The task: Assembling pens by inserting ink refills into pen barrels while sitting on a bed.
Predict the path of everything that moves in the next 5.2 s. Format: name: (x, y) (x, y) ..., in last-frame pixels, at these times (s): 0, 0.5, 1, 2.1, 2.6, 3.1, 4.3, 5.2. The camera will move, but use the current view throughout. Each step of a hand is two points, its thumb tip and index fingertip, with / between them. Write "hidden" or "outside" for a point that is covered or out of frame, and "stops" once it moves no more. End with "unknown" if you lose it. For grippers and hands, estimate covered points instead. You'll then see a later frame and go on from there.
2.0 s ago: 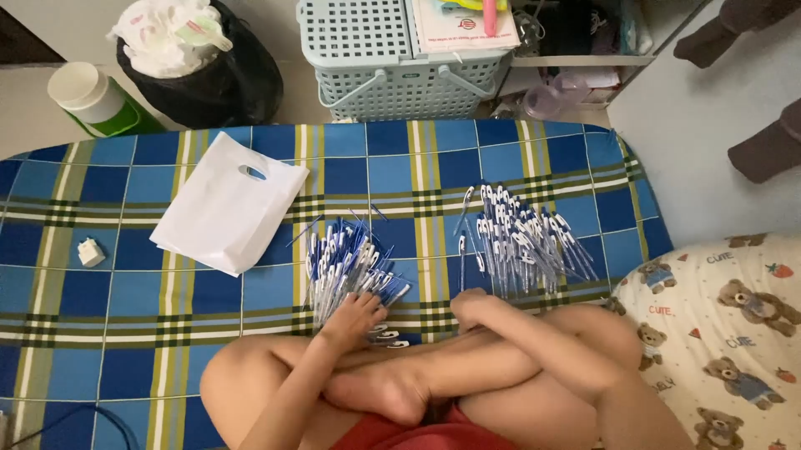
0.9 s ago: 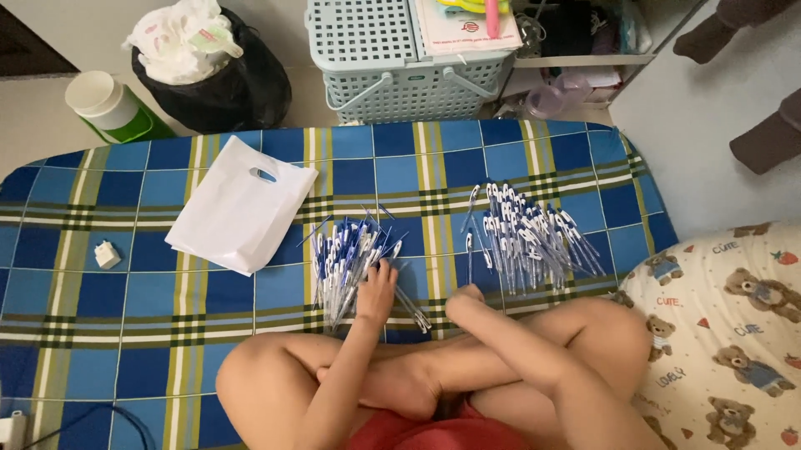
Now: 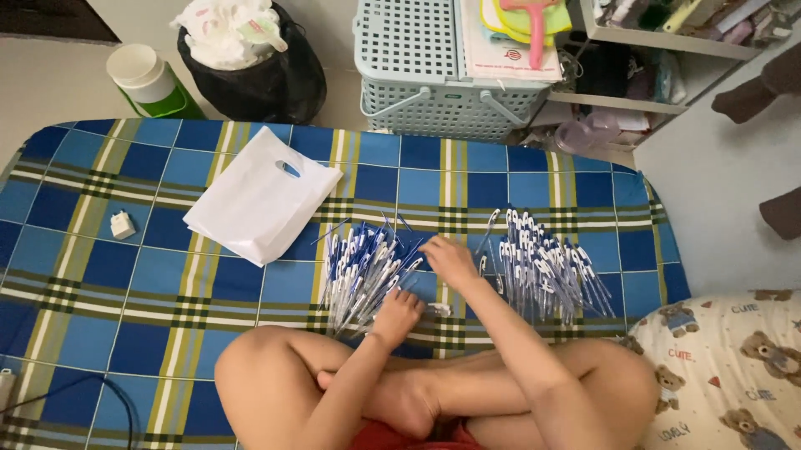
clear pen barrel with white clip: hidden hidden (398, 284) (404, 279) (436, 303) (420, 286) (422, 284) (513, 246)
thin blue ink refill: (414, 259) (414, 263) (442, 272) (437, 282) hidden hidden hidden hidden
left hand: (417, 304)/(418, 306) (403, 295)/(411, 287) (377, 269)/(373, 260) (374, 273)/(370, 265) (418, 312)/(424, 305) (409, 297)/(415, 289) (404, 296)/(411, 290) (487, 342)/(497, 324)
right hand: (427, 253)/(421, 253) (422, 256)/(425, 259) (450, 275)/(444, 274) (450, 283)/(446, 282) (451, 271)/(437, 265) (439, 275)/(436, 267) (448, 264)/(448, 273) (507, 242)/(511, 229)

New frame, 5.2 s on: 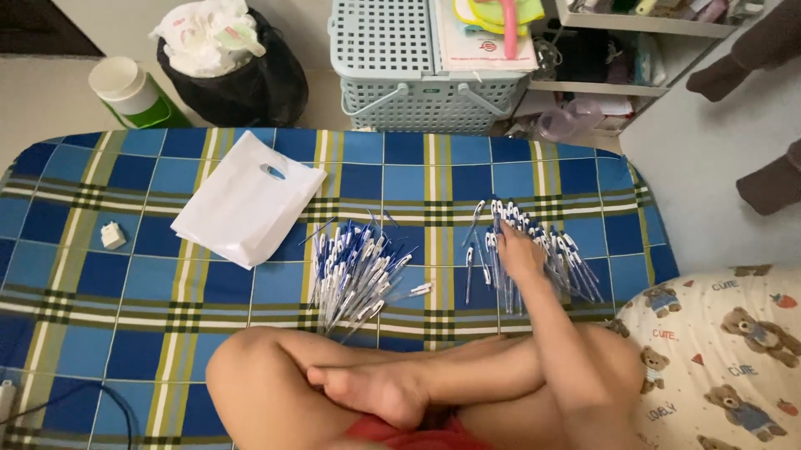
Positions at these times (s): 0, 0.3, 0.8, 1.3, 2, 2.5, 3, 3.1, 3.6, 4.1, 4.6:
thin blue ink refill: hidden hidden hidden hidden (420, 261) (420, 270) (407, 274) hidden hidden hidden hidden
small blue pen plunger: hidden hidden hidden hidden hidden hidden hidden hidden (386, 220) (414, 264) (417, 272)
left hand: (472, 338)/(481, 320) (472, 330)/(477, 308) (468, 314)/(465, 287) (412, 296)/(414, 290) (375, 285)/(376, 281) (388, 292)/(389, 287) (394, 292)/(395, 285) (393, 291)/(394, 286) (391, 291)/(395, 284) (397, 290)/(397, 283) (402, 291)/(402, 285)
right hand: (495, 236)/(499, 223) (494, 240)/(498, 232) (418, 299)/(421, 289) (414, 282)/(407, 269) (431, 258)/(429, 257) (439, 263)/(435, 265) (413, 275)/(407, 273) (400, 275)/(398, 271) (385, 224)/(387, 223) (418, 256)/(416, 251) (423, 268)/(419, 268)

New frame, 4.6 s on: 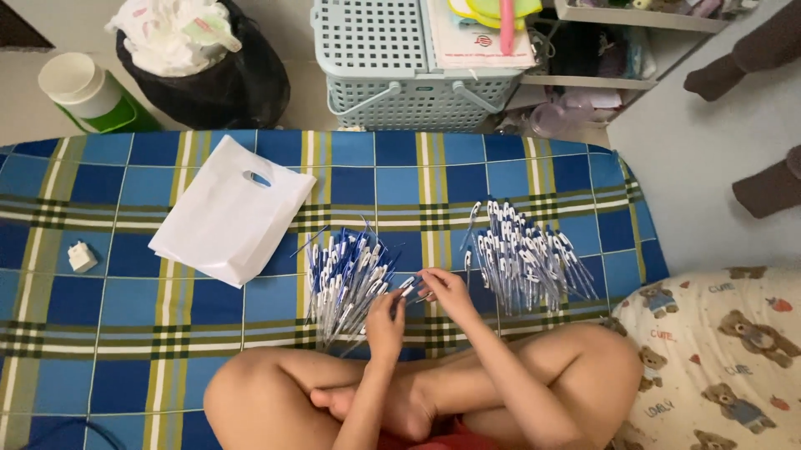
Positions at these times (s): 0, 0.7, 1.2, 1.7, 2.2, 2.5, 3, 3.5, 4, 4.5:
clear pen barrel with white clip: (400, 296) (404, 302) (410, 303) (411, 306) (482, 261) hidden hidden hidden hidden hidden
clear pen barrel with white clip: hidden hidden hidden hidden (413, 304) (411, 305) (396, 304) stops
thin blue ink refill: hidden hidden hidden hidden hidden hidden hidden (368, 228) (377, 232) (363, 247)
small blue pen plunger: (418, 278) (423, 292) (427, 292) hidden hidden hidden hidden hidden hidden hidden
left hand: (404, 298)/(403, 291) (405, 301)/(406, 295) (410, 304)/(410, 296) (415, 308)/(412, 296) (409, 311)/(410, 299) (401, 311)/(402, 302) (402, 303)/(402, 298) (401, 313)/(404, 307) (399, 310)/(401, 301) (395, 312)/(397, 306)
right hand: (424, 273)/(419, 273) (428, 282)/(424, 284) (431, 282)/(429, 287) (414, 308)/(415, 282) (475, 264)/(483, 243) (440, 283)/(436, 273) (399, 292)/(401, 290) (366, 233)/(372, 238) (387, 235)/(387, 238) (363, 256)/(363, 259)

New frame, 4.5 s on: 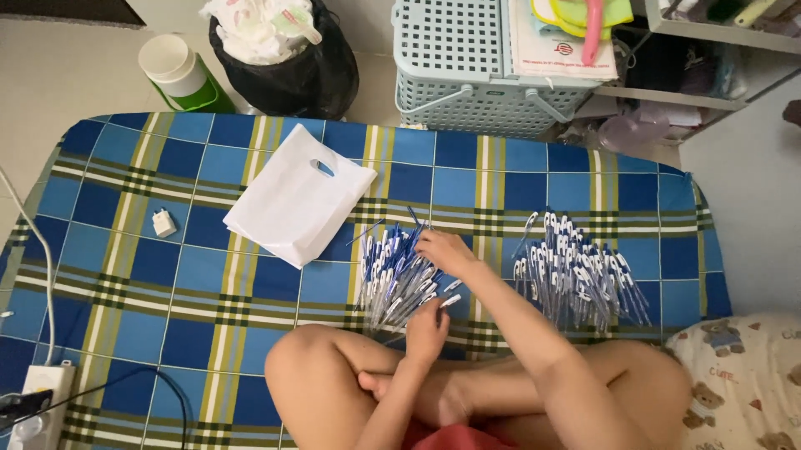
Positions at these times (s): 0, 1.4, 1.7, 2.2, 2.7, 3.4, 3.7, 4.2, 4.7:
thin blue ink refill: (419, 243) (480, 284) (471, 290) (472, 292) (462, 295) hidden hidden hidden hidden
small blue pen plunger: hidden hidden hidden hidden hidden (443, 261) (458, 260) (469, 296) (461, 303)
right hand: (419, 251)/(417, 253) (496, 277)/(493, 279) (486, 280)/(485, 285) (492, 280)/(489, 284) (473, 292)/(462, 291) (441, 263)/(443, 256) (451, 264)/(453, 257) (471, 301)/(472, 291) (459, 310)/(460, 299)

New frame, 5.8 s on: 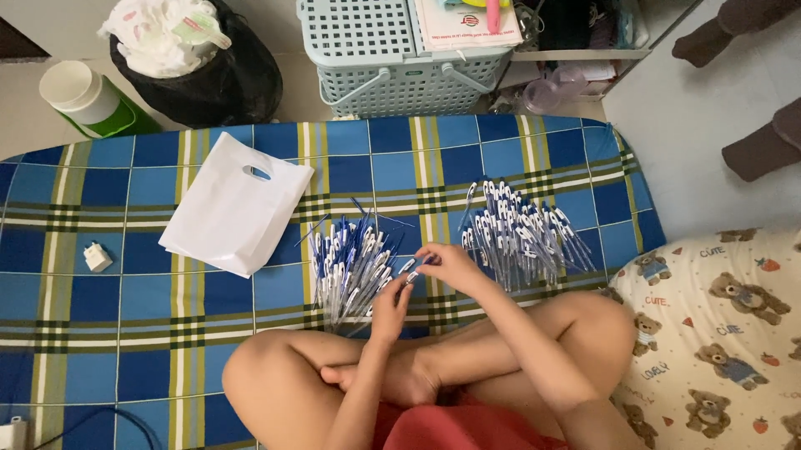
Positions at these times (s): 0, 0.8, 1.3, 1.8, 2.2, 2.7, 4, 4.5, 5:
clear pen barrel with white clip: (408, 281) (412, 285) (414, 284) (415, 283) (482, 237) hidden hidden hidden hidden
clear pen barrel with white clip: hidden hidden hidden hidden hidden (367, 269) (385, 259) stops
thin blue ink refill: hidden hidden hidden hidden hidden (392, 247) (415, 228) (393, 238) hidden
left hand: (409, 281)/(410, 272) (415, 283)/(421, 277) (416, 286)/(421, 279) (419, 285)/(419, 279) (404, 285)/(404, 271) (370, 272)/(371, 263) (373, 277)/(377, 267) (381, 277)/(382, 267) (379, 274)/(381, 267)
right hand: (418, 270)/(416, 257) (414, 277)/(414, 258) (420, 266)/(415, 264) (414, 275)/(417, 267) (474, 231)/(480, 224) (395, 236)/(400, 238) (431, 210)/(431, 214) (393, 241)/(395, 235) (397, 239)/(404, 239)

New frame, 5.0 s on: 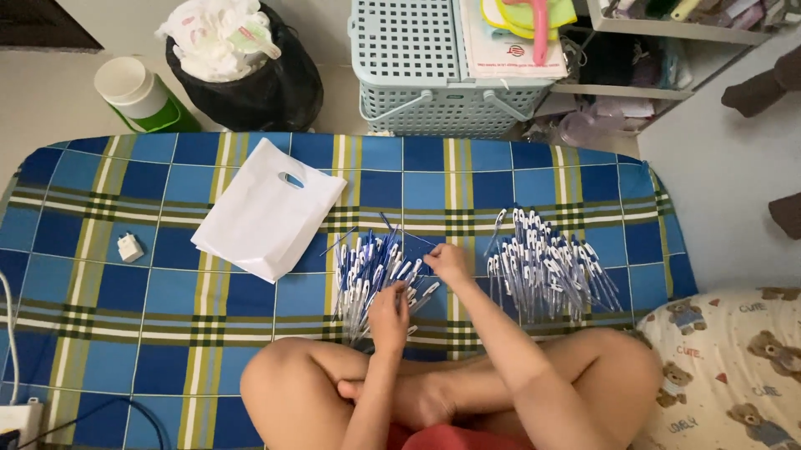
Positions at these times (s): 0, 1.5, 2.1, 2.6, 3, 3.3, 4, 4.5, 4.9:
clear pen barrel with white clip: (408, 279) (425, 282) (456, 280) (509, 264) hidden hidden hidden hidden hidden
clear pen barrel with white clip: hidden hidden hidden (367, 299) (365, 301) (387, 299) (388, 290) stops
small blue pen plunger: (428, 255) (440, 266) hidden hidden hidden hidden hidden hidden hidden
left hand: (404, 291)/(406, 283) (414, 297)/(418, 289) (426, 306)/(428, 293) (369, 297)/(369, 289) (365, 296)/(368, 286) (396, 298)/(393, 287) (389, 292)/(389, 286) stops
right hand: (422, 256)/(428, 256) (440, 263)/(439, 259) (460, 262)/(460, 249) (502, 254)/(511, 242) (405, 276)/(416, 283) (406, 277)/(414, 274) (416, 267)/(412, 266) (447, 268)/(448, 263) (423, 243)/(423, 241)

